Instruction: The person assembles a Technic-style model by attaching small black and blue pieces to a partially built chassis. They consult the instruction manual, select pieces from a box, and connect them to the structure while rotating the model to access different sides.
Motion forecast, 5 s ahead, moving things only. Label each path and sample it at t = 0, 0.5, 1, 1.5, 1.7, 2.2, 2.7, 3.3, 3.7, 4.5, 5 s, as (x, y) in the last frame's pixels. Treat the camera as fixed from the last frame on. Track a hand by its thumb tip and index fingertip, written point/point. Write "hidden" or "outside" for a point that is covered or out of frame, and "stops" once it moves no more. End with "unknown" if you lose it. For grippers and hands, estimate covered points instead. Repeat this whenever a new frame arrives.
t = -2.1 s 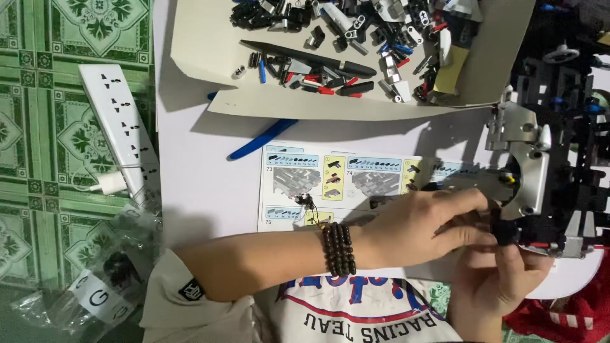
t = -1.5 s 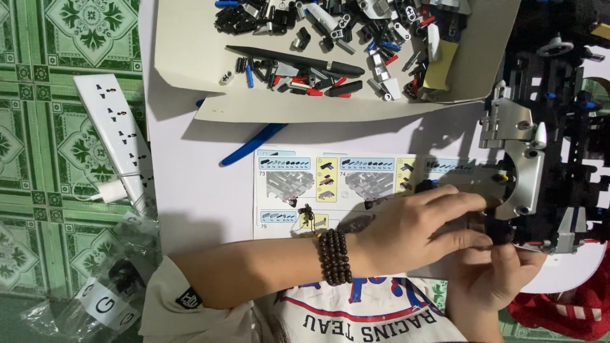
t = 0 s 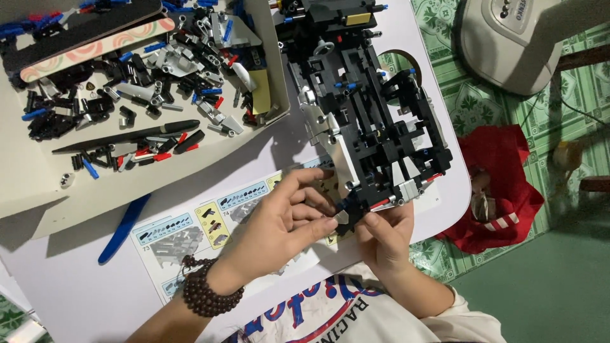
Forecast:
small black and silver subassembly with blue pins: (345, 215) (340, 216) (275, 223) (266, 223) (263, 223) (252, 223) stops
small black and silver subassembly with blue pins: hidden hidden (307, 197) (327, 211) (338, 217) (356, 211) (355, 210) (357, 210) (357, 209) (361, 212) (364, 211)
left hand: (333, 226)/(325, 180) (326, 225)/(324, 180) (245, 233)/(270, 203) (304, 227)/(313, 208) (342, 233)/(329, 202) (353, 219)/(340, 201) (349, 218)/(339, 198) (347, 218)/(341, 194) (350, 213)/(343, 192) (347, 221)/(334, 194) (348, 225)/(346, 210)
right hand: (367, 214)/(379, 175) (361, 215)/(364, 185) (364, 214)/(377, 181) (366, 214)/(374, 178) (364, 215)/(365, 186) (368, 222)/(369, 197) (360, 226)/(383, 189) (362, 224)/(385, 186) (362, 224)/(385, 192) (372, 231)/(365, 193) (372, 229)/(364, 196)

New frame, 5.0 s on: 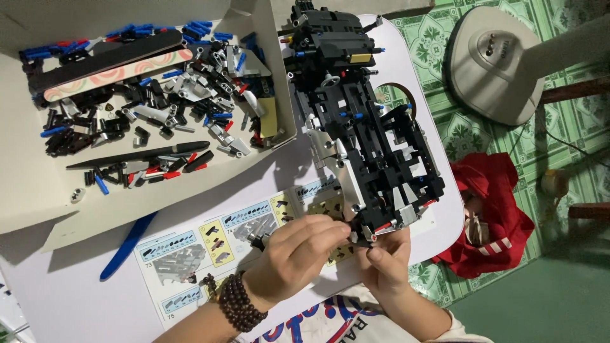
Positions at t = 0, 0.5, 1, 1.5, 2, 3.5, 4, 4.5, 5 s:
left hand: (347, 246)/(345, 231) (343, 246)/(343, 230) (344, 242)/(333, 221) (345, 236)/(338, 203) (344, 236)/(338, 209) (354, 246)/(345, 219) (347, 251)/(348, 221) (366, 257)/(352, 217) (359, 247)/(350, 219)
right hand: (369, 250)/(361, 218) (371, 253)/(364, 213) (366, 251)/(373, 215) (364, 246)/(361, 224) (360, 247)/(368, 220) (372, 250)/(380, 233) (407, 233)/(388, 220) (402, 219)/(382, 208) (408, 228)/(393, 217)

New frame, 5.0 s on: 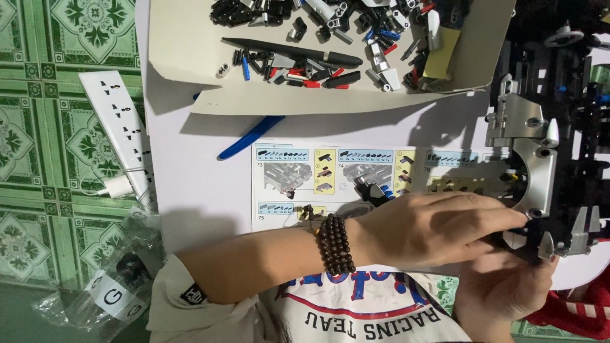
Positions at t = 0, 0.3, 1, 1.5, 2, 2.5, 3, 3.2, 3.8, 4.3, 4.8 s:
black and silver Technic chassis: (564, 124) (571, 125) (585, 127) (573, 128) (568, 123) (561, 124) (545, 122) (548, 122) (545, 125) (550, 123) (555, 125)
small black and silver subassembly with blue pins: (530, 243) (529, 248) (525, 250) (513, 248) (511, 246) (505, 240) (496, 229) (498, 231) (497, 236) (503, 236) (503, 236)
left hand: (495, 253)/(514, 221) (495, 250)/(515, 218) (491, 247)/(511, 218) (478, 246)/(498, 218) (477, 247)/(502, 219) (471, 240)/(491, 216) (469, 227)/(488, 210) (473, 228)/(491, 211) (474, 233)/(500, 218) (473, 237)/(492, 215) (475, 236)/(493, 216)
right hand: (534, 253)/(518, 233) (527, 266)/(522, 264) (517, 269)/(507, 225) (511, 269)/(506, 224) (512, 261)/(510, 263) (509, 259)/(505, 240) (504, 250)/(501, 251) (502, 247)/(501, 252) (479, 261)/(492, 235) (505, 254)/(507, 223) (504, 254)/(515, 216)

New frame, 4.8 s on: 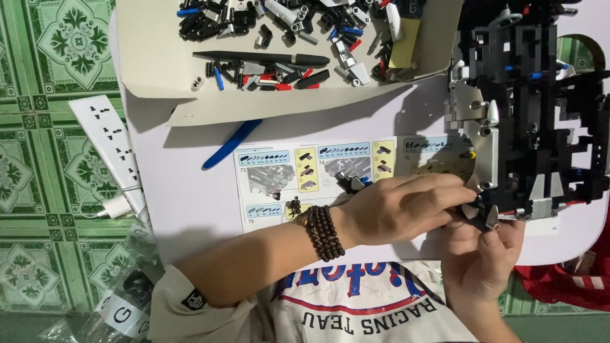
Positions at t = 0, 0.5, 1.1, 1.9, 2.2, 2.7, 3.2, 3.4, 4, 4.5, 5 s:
black and silver Technic chassis: (519, 100) (529, 102) (533, 104) (543, 105) (542, 104) (538, 105) (539, 107) (541, 108) (550, 112) (549, 110) (555, 106)
small black and silver subassembly with blue pins: (480, 214) (498, 221) (501, 219) (502, 226) (503, 221) (504, 222) (504, 228) (508, 233) (516, 241) (515, 240) (521, 237)
left hand: (456, 218)/(467, 196) (472, 217)/(488, 201) (473, 222)/(491, 199) (476, 228)/(491, 208) (478, 224)/(487, 208) (475, 227)/(492, 202) (471, 203)/(471, 177) (486, 207)/(483, 194) (470, 214)/(480, 209) (470, 208)/(480, 214) (480, 219)/(486, 211)
right hand: (486, 233)/(497, 195) (521, 234)/(516, 211) (496, 230)/(547, 240) (519, 240)/(523, 218) (514, 228)/(518, 217) (504, 233)/(526, 218) (495, 238)/(529, 221) (494, 244)/(533, 227) (506, 254)/(547, 233) (506, 251)/(546, 235) (503, 242)/(552, 233)

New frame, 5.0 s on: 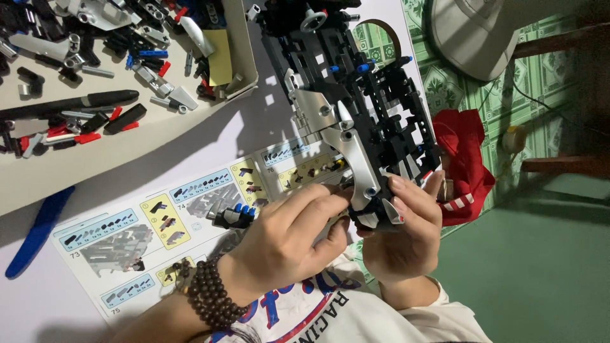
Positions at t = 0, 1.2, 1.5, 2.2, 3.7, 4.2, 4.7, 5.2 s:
black and silver Technic chassis: (355, 97) (338, 102) (338, 103) (344, 99) (345, 95) (345, 95) (345, 95) (354, 78)
small black and silver subassembly with blue pins: (234, 217) (234, 217) (234, 217) (234, 217) (234, 217) (340, 211) (457, 204) (464, 165)
small black and silver subassembly with blue pins: (379, 215) (366, 220) (365, 217) (358, 212) (343, 203) (343, 203) (343, 203) hidden
left hand: (340, 216)/(341, 208) (359, 234)/(338, 213) (359, 224)/(336, 215) (356, 229)/(336, 201) (125, 304)/(136, 262) (149, 337)/(145, 324) (314, 285)/(317, 258) (389, 198)/(416, 124)
right hand: (364, 229)/(395, 208) (371, 241)/(380, 196) (377, 234)/(374, 199) (357, 232)/(364, 200) (448, 171)/(450, 138) (239, 230)/(221, 208) (470, 218)/(471, 186) (474, 177)/(469, 153)

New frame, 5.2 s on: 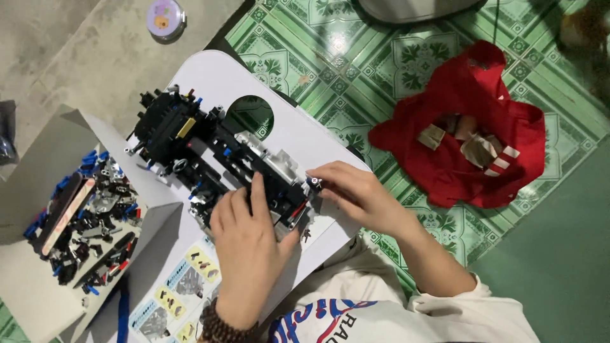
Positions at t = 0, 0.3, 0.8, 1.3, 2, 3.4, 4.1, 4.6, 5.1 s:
black and silver Technic chassis: (221, 160) (211, 177) (197, 209) (191, 223) (164, 241) (174, 238) (168, 232) (166, 234) (163, 233)
small black and silver subassembly with blue pins: (314, 186) (296, 209) (225, 289) (208, 342) outside outside (207, 341) stops
left hand: (297, 231)/(256, 176) (271, 255)/(234, 202) (245, 310)/(194, 259) outside/(165, 298) outside/(148, 329) outside outside/(194, 318) outside/(196, 320) outside/(203, 320)
right hand: (323, 194)/(308, 176) (307, 214)/(289, 198) (229, 308)/(210, 303) outside outside/(206, 336) outside outside/(203, 339) outside/(192, 328) (199, 336)/(186, 331)

